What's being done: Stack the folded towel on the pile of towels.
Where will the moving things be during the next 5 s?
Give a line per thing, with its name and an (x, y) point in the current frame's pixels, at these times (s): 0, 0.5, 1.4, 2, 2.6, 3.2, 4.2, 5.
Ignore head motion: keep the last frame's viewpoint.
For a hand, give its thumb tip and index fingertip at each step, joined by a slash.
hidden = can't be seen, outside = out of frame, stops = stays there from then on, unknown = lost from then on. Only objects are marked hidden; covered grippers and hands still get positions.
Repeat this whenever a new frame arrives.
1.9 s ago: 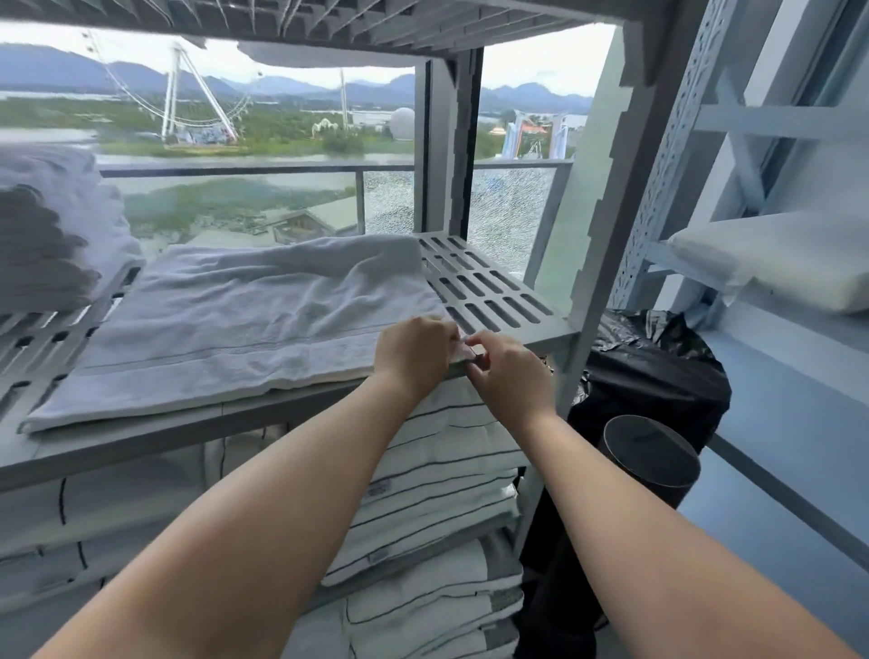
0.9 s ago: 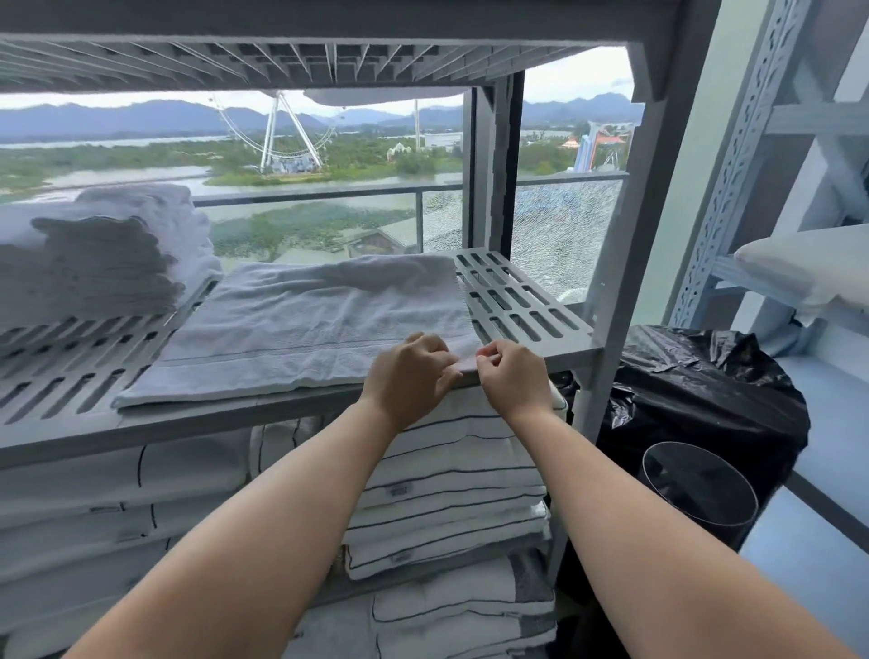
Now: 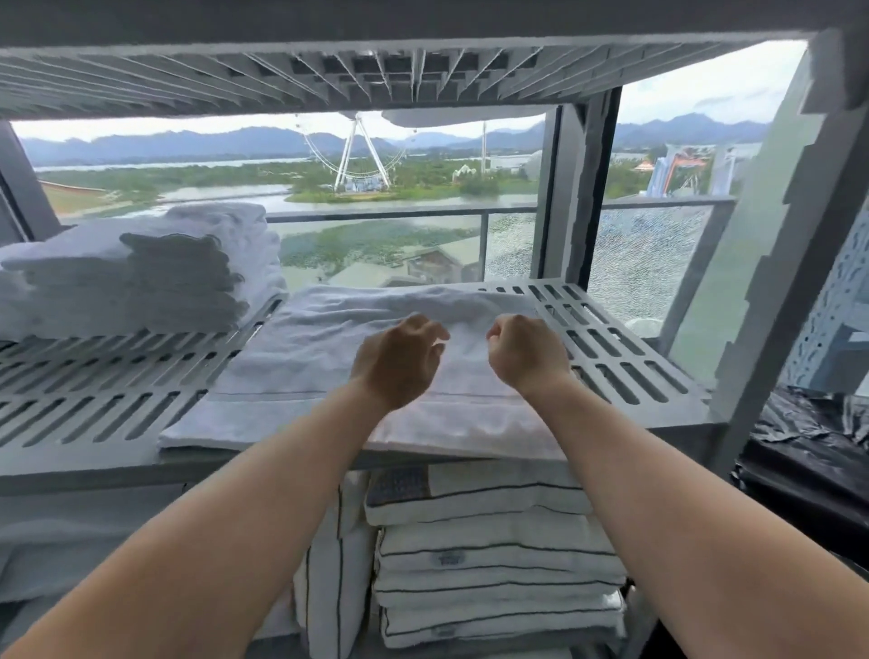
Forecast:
white hand towel: (380, 367) (403, 367) (425, 360) (419, 360) (403, 355) (402, 360) (399, 391) (399, 380)
left hand: (440, 340)/(446, 332) (423, 284)/(426, 279) (413, 292)/(416, 284) (421, 301)/(419, 298) (397, 303)/(379, 294) (390, 296)/(377, 285) (381, 363)/(370, 354) (347, 299)/(350, 298)
right hand: (505, 332)/(497, 335) (495, 276)/(488, 281) (481, 292)/(479, 290) (462, 299)/(469, 301) (449, 287)/(458, 289) (414, 309)/(429, 308) (415, 371)/(433, 351) (461, 300)/(447, 292)

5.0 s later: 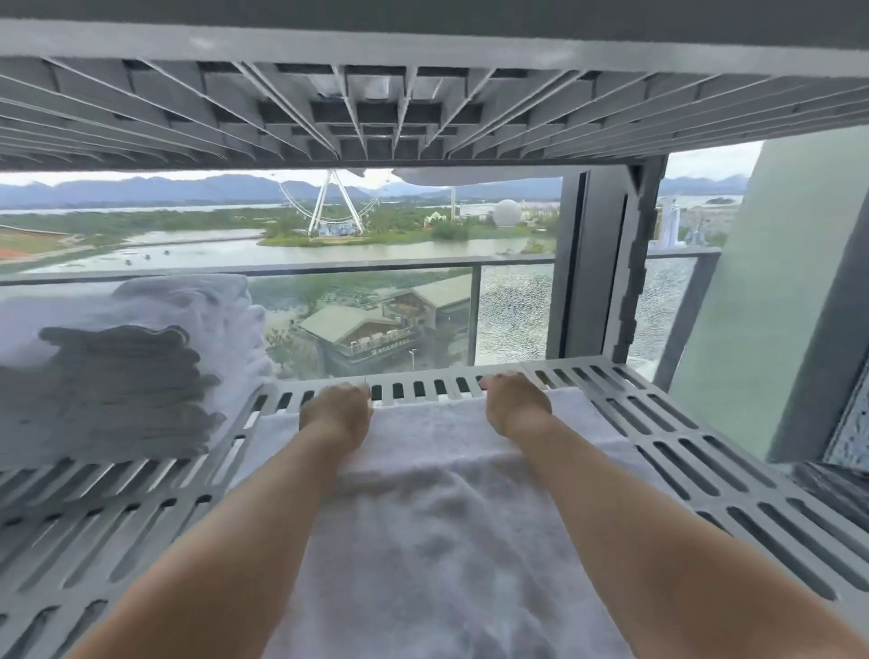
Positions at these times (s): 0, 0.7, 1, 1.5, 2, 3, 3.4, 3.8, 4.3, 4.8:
white hand towel: (434, 516) (427, 467) (432, 501) (446, 524) (453, 527) (453, 527) (448, 533) (448, 520) (449, 527) (471, 563)
left hand: (361, 402)/(362, 396) (345, 343)/(357, 342) (336, 379)/(353, 373) (326, 452)/(344, 448) (329, 458)/(350, 454) (325, 467)/(349, 470) (361, 413)/(345, 444) (420, 437)/(413, 408) (416, 454)/(417, 438) (416, 621)/(414, 571)
right hand: (509, 400)/(486, 385) (501, 347)/(491, 347) (519, 373)/(510, 372) (545, 434)/(528, 426) (566, 439)/(549, 443) (570, 443)/(552, 452) (524, 416)/(535, 437) (461, 434)/(465, 405) (476, 465)/(486, 437) (508, 588)/(529, 556)

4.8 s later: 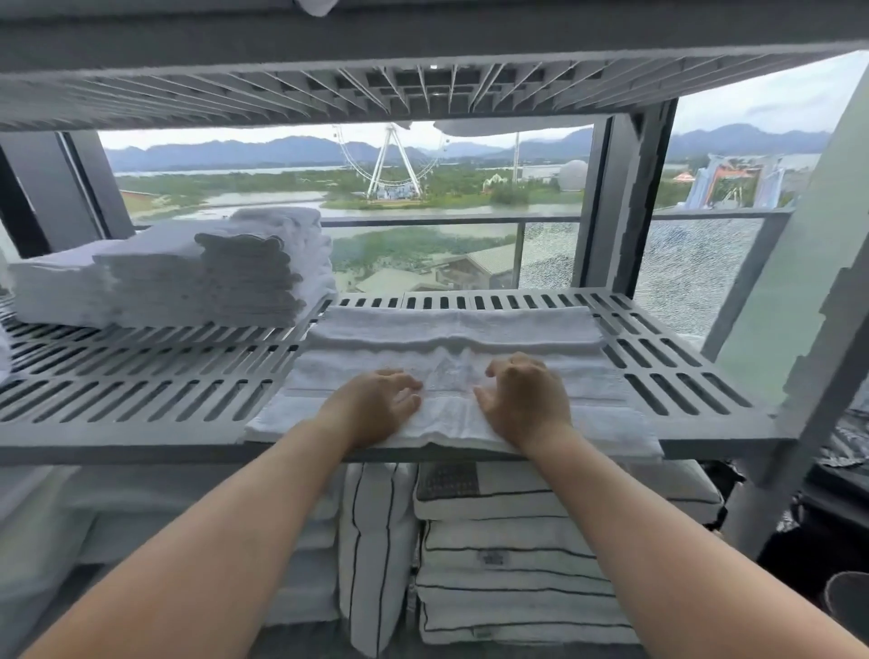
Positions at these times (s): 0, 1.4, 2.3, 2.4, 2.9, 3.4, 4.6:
white hand towel: (455, 374) (457, 336) (459, 340) (459, 342) (457, 347) (460, 343) (468, 334)
left hand: (418, 394)/(421, 380) (374, 300)/(390, 290) (405, 304)/(392, 310) (400, 305)/(382, 312) (454, 291)/(462, 295) (487, 311)/(491, 313) (483, 329)/(479, 319)
right hand: (475, 386)/(494, 377) (539, 309)/(540, 312) (517, 306)/(519, 312) (518, 306)/(520, 312) (516, 305)/(520, 304) (553, 305)/(588, 323) (522, 281)/(527, 299)

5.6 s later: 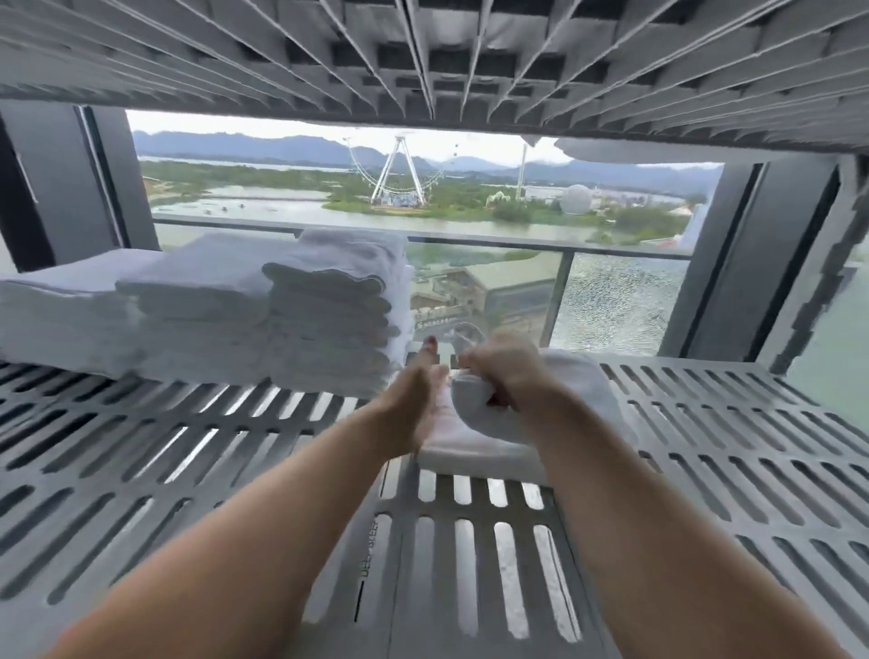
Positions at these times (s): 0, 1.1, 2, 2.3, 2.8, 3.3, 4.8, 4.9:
white hand towel: (523, 414) (534, 413) (527, 443) (502, 459) (477, 480) (335, 382) (228, 230) (229, 231)
left hand: (432, 337)/(471, 370) (471, 329)/(481, 340) (447, 408)/(502, 367) (475, 469)/(460, 434) (447, 547)/(427, 446) (270, 435)/(259, 342) (161, 243)/(154, 247) (161, 244)/(152, 256)
right hand: (462, 364)/(470, 369) (447, 400)/(435, 408) (531, 470)/(569, 442) (535, 532)/(603, 472) (549, 585)/(560, 475) (376, 466)/(383, 372) (231, 251)/(237, 220) (225, 252)/(241, 225)

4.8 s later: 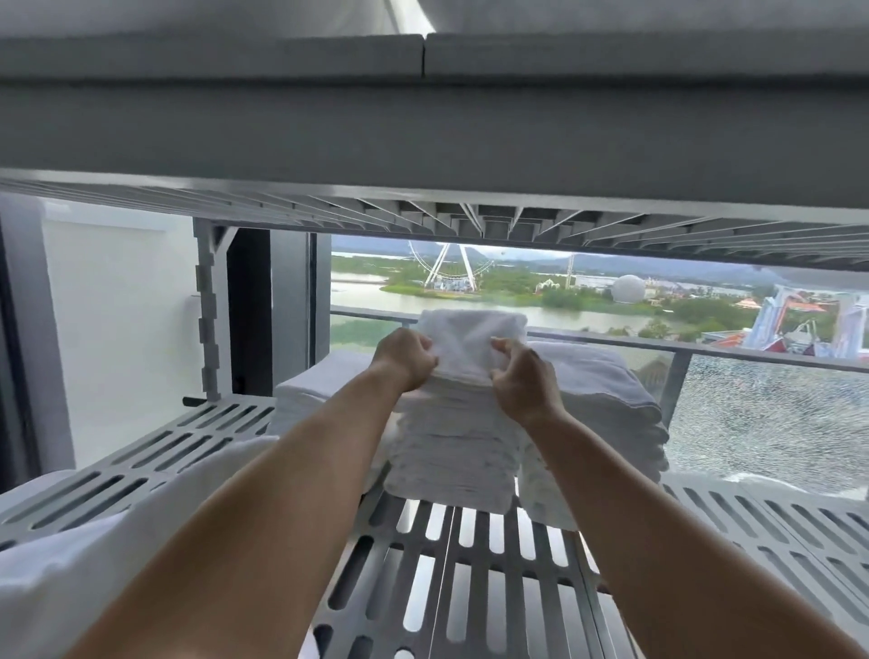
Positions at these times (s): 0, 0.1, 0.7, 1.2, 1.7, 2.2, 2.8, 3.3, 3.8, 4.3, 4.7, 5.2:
white hand towel: (95, 564) (95, 564) (95, 564) (223, 567) (332, 569) outside outside outside outside outside outside outside
left hand: (431, 360)/(431, 366) (429, 361)/(428, 374) (338, 379)/(329, 380) (195, 546)/(190, 535) (292, 490)/(280, 490) (842, 614)/(732, 598) outside outside/(863, 509) outside outside outside (838, 546)/(803, 552)
right hand: (500, 372)/(498, 340) (494, 373)/(500, 345) (340, 437)/(353, 453) (198, 564)/(268, 525) (380, 539)/(393, 533) outside outside outside outside outside outside outside

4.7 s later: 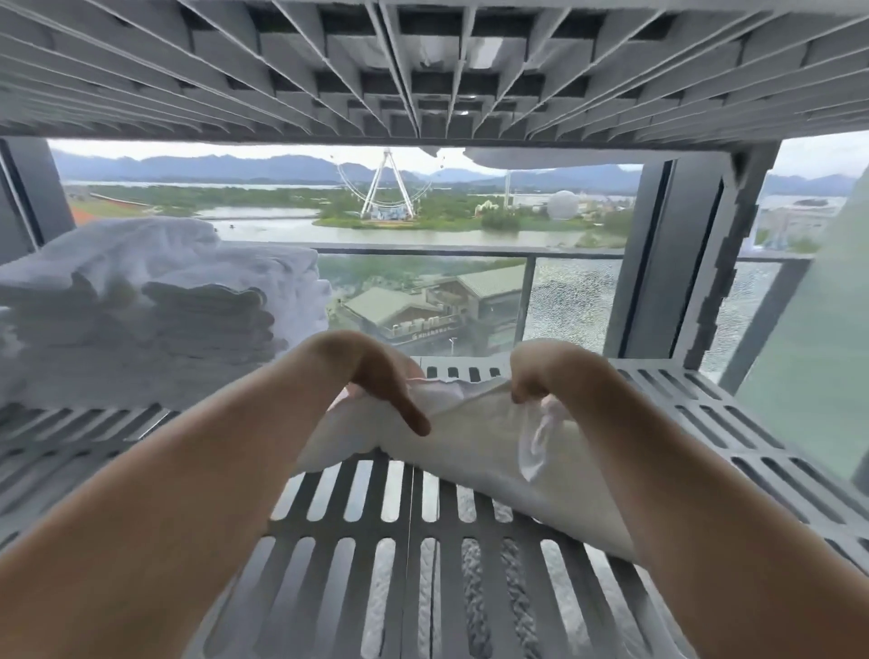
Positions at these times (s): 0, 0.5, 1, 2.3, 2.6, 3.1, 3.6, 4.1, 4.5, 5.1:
white hand towel: (468, 435) (456, 427) (454, 317) (481, 410) (461, 449) (476, 486) (497, 493) (482, 479) (463, 488) (454, 491)
left hand: (424, 434)/(421, 409) (406, 390)/(393, 400) (421, 279)/(416, 281) (366, 461)/(389, 454) (370, 508)/(367, 500) (319, 556)/(318, 558) (149, 606)/(166, 593) (273, 499)/(261, 504) (215, 543)/(202, 541) (204, 551)/(212, 547)
right hand: (520, 391)/(526, 390) (448, 401)/(481, 391) (474, 314)/(499, 299) (592, 454)/(578, 460) (588, 527)/(572, 513) (562, 574)/(540, 554) (272, 578)/(291, 542) (330, 501)/(333, 524) (283, 533)/(295, 531) (256, 593)/(259, 592)

